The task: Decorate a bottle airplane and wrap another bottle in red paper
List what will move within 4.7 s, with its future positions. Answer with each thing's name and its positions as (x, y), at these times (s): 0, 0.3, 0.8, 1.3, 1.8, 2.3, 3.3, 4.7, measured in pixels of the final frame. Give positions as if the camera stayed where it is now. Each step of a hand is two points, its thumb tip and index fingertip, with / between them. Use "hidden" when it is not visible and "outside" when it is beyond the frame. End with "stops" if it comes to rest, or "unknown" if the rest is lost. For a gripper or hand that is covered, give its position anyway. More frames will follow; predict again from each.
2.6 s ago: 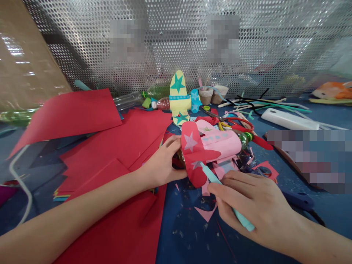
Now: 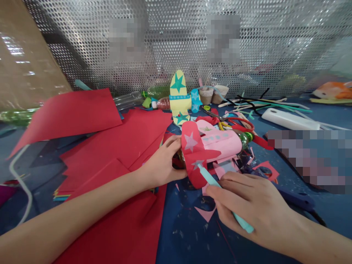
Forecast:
teal marker pen: (225, 199) (226, 197) (224, 197) (226, 197) (228, 197) (228, 197) (228, 205) (229, 197)
right hand: (216, 196)/(206, 194) (219, 193)/(208, 192) (219, 194)/(208, 195) (217, 192)/(208, 192) (220, 192)/(209, 192) (221, 192)/(210, 193) (219, 203)/(210, 204) (223, 192)/(211, 193)

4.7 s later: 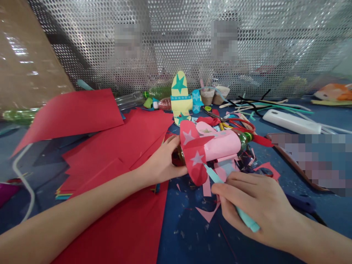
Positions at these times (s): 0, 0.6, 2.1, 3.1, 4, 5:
pink and red bottle airplane: (212, 149) (213, 148) (212, 146) (214, 146) (202, 135) (191, 121)
teal marker pen: (231, 197) (233, 214) (281, 233) (250, 153) (278, 146) (259, 172)
left hand: (192, 166)/(194, 144) (189, 171)/(195, 143) (185, 163)/(195, 139) (182, 160)/(197, 142) (185, 151)/(181, 131) (180, 153)/(168, 129)
right hand: (225, 192)/(213, 193) (225, 202)/(210, 197) (266, 216)/(250, 225) (242, 148)/(239, 149) (272, 137)/(265, 139) (246, 171)/(240, 160)

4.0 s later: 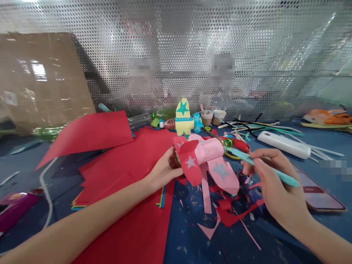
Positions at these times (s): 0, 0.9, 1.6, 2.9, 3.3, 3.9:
pink and red bottle airplane: (203, 154) (195, 142) (200, 145) (134, 130) stops
teal marker pen: (262, 166) (249, 187) (246, 193) (246, 201) (243, 199) (241, 196)
red paper sheet: (91, 133) (91, 133) (91, 133) (91, 133) (91, 133) (83, 113)
left hand: (189, 168)/(186, 150) (185, 169)/(175, 148) (187, 164)/(178, 145) (123, 136)/(122, 132) (109, 143)/(108, 138) (79, 121)/(77, 112)
right hand: (257, 159)/(252, 160) (239, 186)/(234, 177) (241, 203)/(229, 191) (240, 209)/(224, 198) (239, 210)/(224, 199) (237, 207)/(222, 195)

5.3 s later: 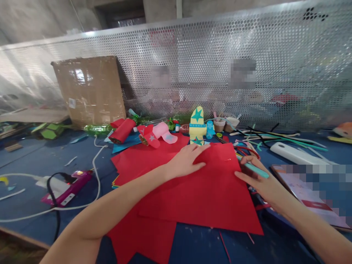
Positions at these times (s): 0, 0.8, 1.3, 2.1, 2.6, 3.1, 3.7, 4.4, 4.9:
teal marker pen: (252, 166) (259, 166) (242, 159) (231, 141) (235, 141) stops
red paper sheet: (201, 187) (198, 200) (183, 184) (187, 178) (193, 170) (196, 176) (196, 168) (199, 168) (197, 165)
left hand: (203, 163)/(209, 146) (202, 164)/(204, 159) (183, 152)/(181, 149) (180, 145)/(181, 146) (182, 145)/(182, 142) (182, 149)/(182, 144) (176, 148)/(177, 143) (178, 192)/(184, 188) (178, 184)/(180, 177)
right hand: (235, 169)/(242, 166) (245, 160)/(251, 163) (239, 158)/(234, 153) (228, 142)/(229, 139) (234, 142)/(234, 139) (233, 140)/(233, 137) (218, 211)/(215, 209) (224, 198)/(222, 200) (219, 189)/(221, 188)

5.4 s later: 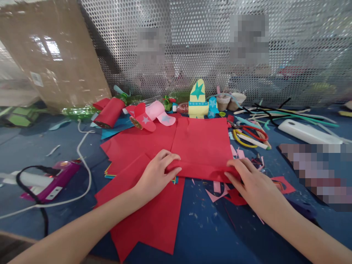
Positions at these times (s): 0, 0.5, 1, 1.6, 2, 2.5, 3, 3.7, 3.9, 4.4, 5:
left hand: (178, 166)/(179, 161) (175, 168)/(176, 159) (174, 169)/(178, 163) (172, 171)/(185, 171) (171, 172)/(185, 171) (170, 172)/(185, 169) (171, 170)/(185, 168) (174, 171)/(184, 168) (182, 181)/(193, 175) (187, 189)/(194, 178) (186, 189)/(194, 178)
right hand: (231, 170)/(227, 167) (230, 171)/(225, 169) (229, 169)/(224, 167) (231, 170)/(226, 175) (218, 192)/(206, 176) (212, 201)/(203, 180) (213, 203)/(204, 180) stops

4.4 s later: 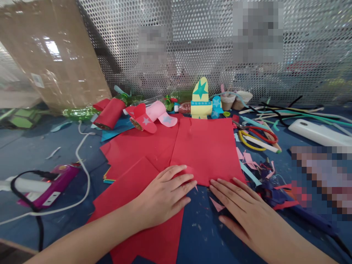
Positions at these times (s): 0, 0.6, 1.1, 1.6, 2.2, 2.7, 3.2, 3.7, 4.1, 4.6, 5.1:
red paper sheet: (205, 150) (205, 150) (205, 150) (205, 151) (205, 151) (205, 150) (206, 152) (206, 152) (206, 155) (217, 179) (209, 188)
left hand: (189, 198)/(197, 184) (188, 197)/(197, 184) (189, 196)/(197, 184) (190, 199)/(202, 186) (189, 200)/(202, 185) (186, 197)/(201, 185) (181, 183)/(188, 164) (169, 176)/(186, 166) (171, 178)/(185, 178) (170, 174)/(182, 174) (155, 159)/(165, 165)
right hand: (219, 213)/(208, 189) (220, 213)/(207, 189) (219, 212)/(207, 188) (217, 208)/(208, 188) (224, 204)/(213, 190) (224, 203)/(213, 190) (233, 193)/(225, 170) (245, 197)/(230, 192) (241, 195)/(229, 192) (257, 208)/(224, 200) (254, 234)/(215, 220)

